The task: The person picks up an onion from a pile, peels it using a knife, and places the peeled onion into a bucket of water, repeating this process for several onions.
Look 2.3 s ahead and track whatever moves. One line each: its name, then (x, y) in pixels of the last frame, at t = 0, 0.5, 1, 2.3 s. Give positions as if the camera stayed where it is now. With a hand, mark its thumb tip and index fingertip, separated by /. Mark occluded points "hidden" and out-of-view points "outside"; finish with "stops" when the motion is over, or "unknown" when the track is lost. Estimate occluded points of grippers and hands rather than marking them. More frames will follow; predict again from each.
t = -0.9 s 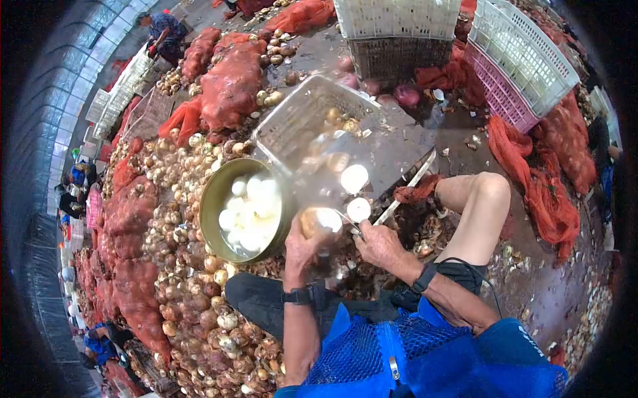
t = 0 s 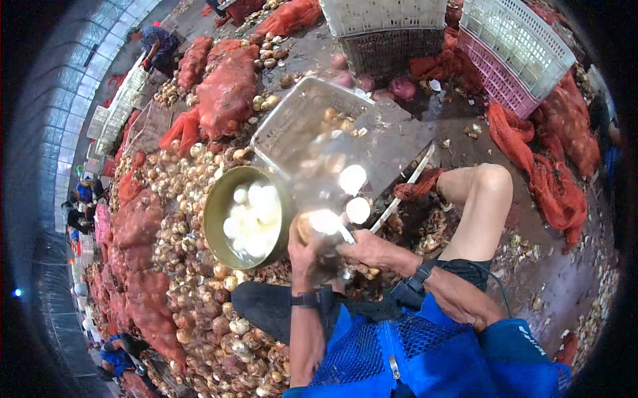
left hand: (323, 232)/(304, 214) (294, 233)/(309, 218) (322, 236)/(310, 218) (333, 228)/(312, 215)
right hand: (341, 249)/(342, 251) (345, 256)/(346, 251) (339, 258)/(344, 270) (351, 256)/(357, 250)

